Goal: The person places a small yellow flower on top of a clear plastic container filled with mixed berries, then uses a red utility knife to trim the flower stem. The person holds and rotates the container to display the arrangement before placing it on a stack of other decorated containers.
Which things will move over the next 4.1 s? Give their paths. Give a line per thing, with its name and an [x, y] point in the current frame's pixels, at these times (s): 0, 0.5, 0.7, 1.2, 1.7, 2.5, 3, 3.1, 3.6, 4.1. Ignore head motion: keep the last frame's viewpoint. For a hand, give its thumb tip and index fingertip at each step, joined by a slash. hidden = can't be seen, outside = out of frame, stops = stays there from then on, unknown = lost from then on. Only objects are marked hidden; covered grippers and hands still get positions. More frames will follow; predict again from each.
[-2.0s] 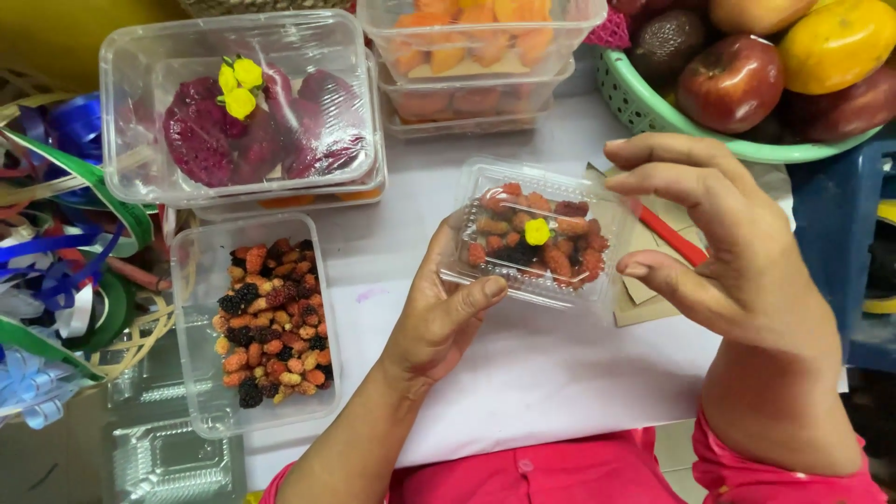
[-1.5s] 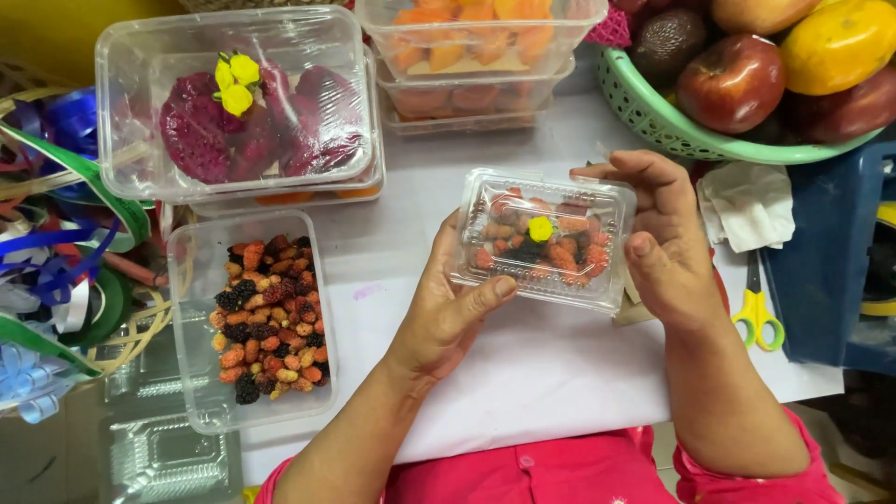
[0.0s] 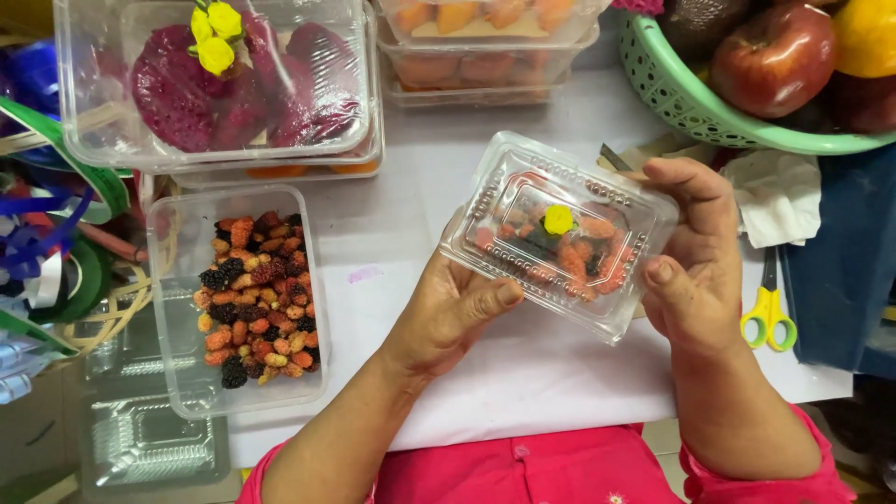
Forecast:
small clear clamshell of berries with yellow flower: [559, 237] [567, 239] [575, 243] [570, 239] [545, 222] [537, 215] [543, 215] stops
left hand: [520, 288]/[517, 208] [520, 303]/[523, 212] [531, 307]/[525, 212] [539, 309]/[518, 202] [513, 284]/[495, 187] [510, 271]/[493, 188] [525, 265]/[506, 190] [526, 266]/[516, 195] [532, 271]/[517, 195] [524, 267]/[508, 190]
right hand: [653, 267]/[660, 173] [678, 252]/[666, 166] [691, 242]/[667, 163] [679, 232]/[665, 145] [686, 234]/[670, 143] [646, 245]/[655, 140] [616, 289]/[658, 232] [596, 309]/[624, 262] [577, 312]/[592, 256] [601, 326]/[649, 264]

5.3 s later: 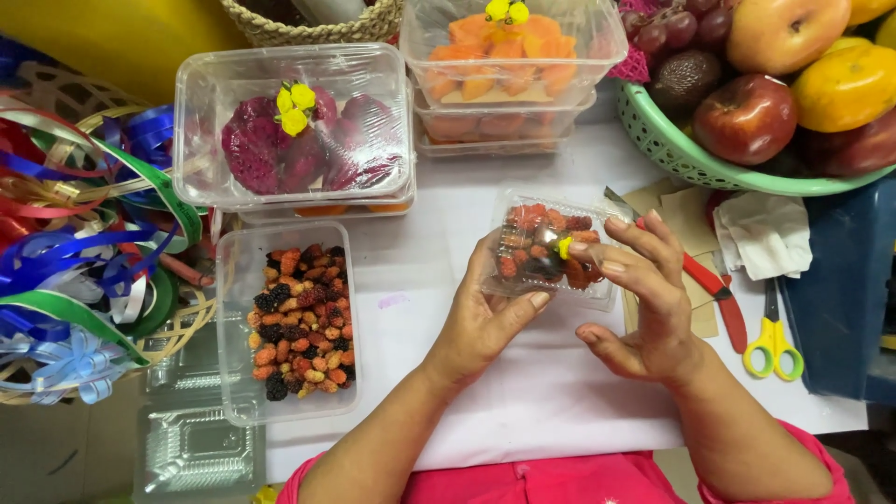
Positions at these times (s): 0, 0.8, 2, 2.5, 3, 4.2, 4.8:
small clear clamshell of berries with yellow flower: [553, 249] [532, 228] [546, 241] [527, 224] [537, 232] [550, 247] [526, 236]
left hand: [544, 296]/[523, 226] [516, 275]/[501, 218] [519, 282]/[516, 228] [504, 270]/[493, 218] [522, 275]/[508, 223] [537, 295]/[519, 226] [500, 275]/[504, 224]
right hand: [582, 329]/[603, 271] [598, 336]/[651, 257] [597, 351]/[640, 264] [624, 309]/[664, 215] [587, 332]/[624, 245] [584, 349]/[622, 261] [617, 315]/[660, 227]

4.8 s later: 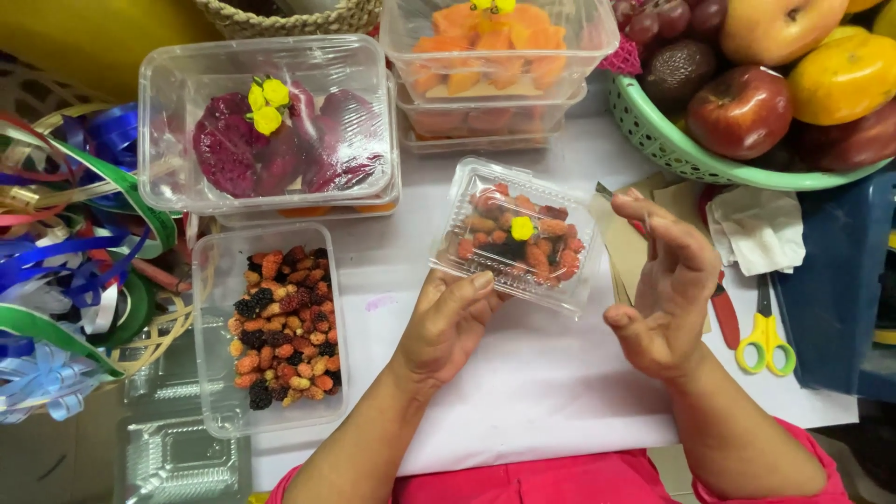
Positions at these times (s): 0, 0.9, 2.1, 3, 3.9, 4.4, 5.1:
small clear clamshell of berries with yellow flower: [517, 235] [538, 247] [541, 252] [537, 247] [540, 252] [543, 258] [557, 284]
left hand: [490, 276]/[494, 222] [514, 278]/[525, 236] [519, 283]/[531, 237] [513, 284]/[525, 243] [516, 287]/[535, 249] [519, 290]/[538, 247] [512, 298]/[541, 246]
right hand: [611, 317]/[655, 225] [565, 328]/[603, 241] [581, 353]/[627, 263] [581, 373]/[619, 279] [590, 365]/[622, 275] [575, 365]/[601, 279] [648, 264]/[640, 198]

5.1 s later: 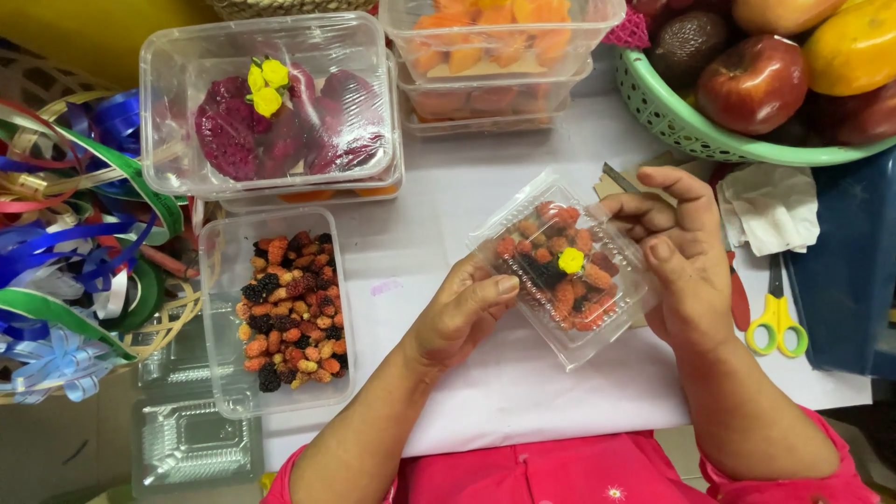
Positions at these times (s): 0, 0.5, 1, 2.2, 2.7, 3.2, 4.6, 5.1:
small clear clamshell of berries with yellow flower: [561, 267] [550, 246] [548, 243] [544, 237] [548, 238] [546, 237] [324, 229] [362, 242]
left hand: [516, 282]/[546, 230] [495, 250]/[520, 205] [511, 259]/[523, 208] [515, 271]/[516, 205] [518, 271]/[513, 207] [521, 272]/[514, 208] [313, 290]/[304, 187] [325, 302]/[311, 193]
right hand: [654, 246]/[647, 179] [618, 250]/[647, 183] [617, 251]/[642, 183] [613, 249]/[646, 183] [612, 243]/[644, 178] [611, 245]/[646, 180] [600, 238]/[622, 182] [593, 236]/[611, 183]

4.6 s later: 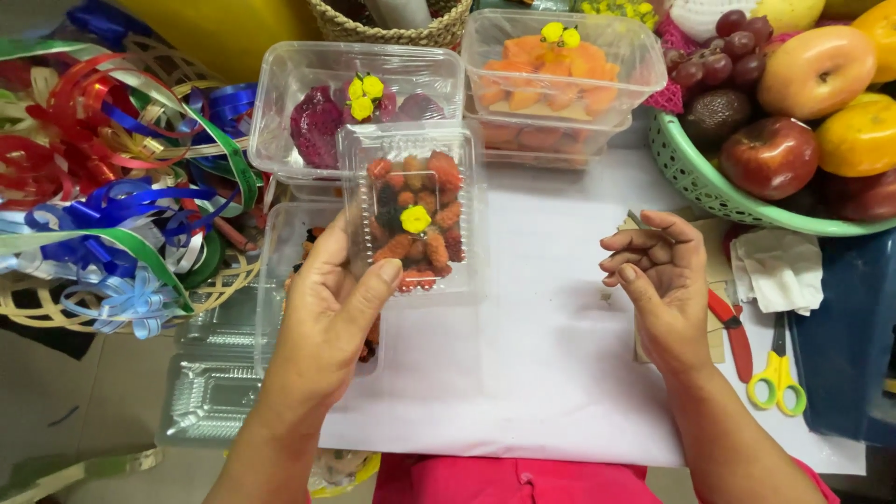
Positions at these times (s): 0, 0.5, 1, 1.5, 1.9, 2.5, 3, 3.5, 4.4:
small clear clamshell of berries with yellow flower: [410, 213] [435, 229] [252, 104] [263, 108] [271, 96] [292, 108] [290, 99] stops
left hand: [396, 259]/[395, 179] [404, 270]/[399, 184] [227, 125]/[227, 84] [223, 116]/[208, 79] [210, 98]/[212, 74] [234, 108]/[234, 82] [221, 101]/[206, 73] [238, 102]/[207, 57] [219, 89]/[205, 58]

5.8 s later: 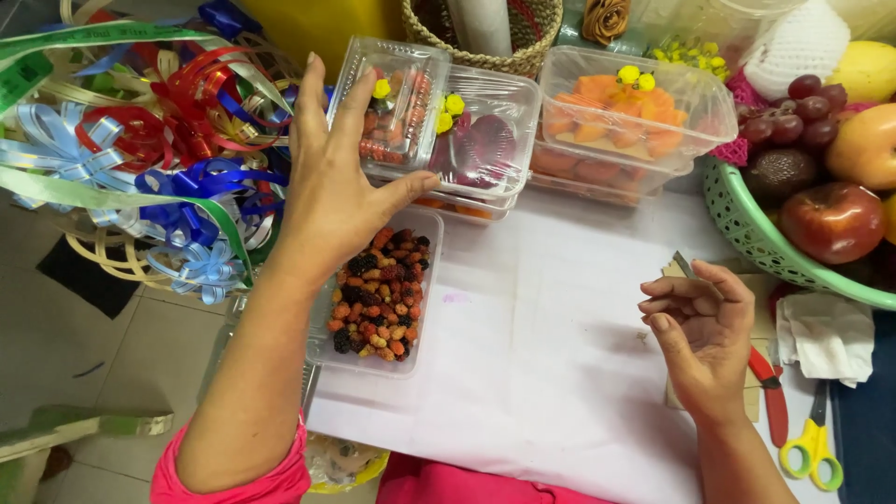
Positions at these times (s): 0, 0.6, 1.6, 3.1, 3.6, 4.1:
left hand: [432, 178]/[371, 74] [432, 187]/[331, 53] [418, 362]/[389, 312] [223, 368]/[204, 361] [225, 354]/[205, 353] unknown
right hand: [659, 319]/[698, 272] [659, 319]/[701, 275] [662, 322]/[703, 275] [816, 337]/[857, 310] outside [676, 341]/[678, 321]

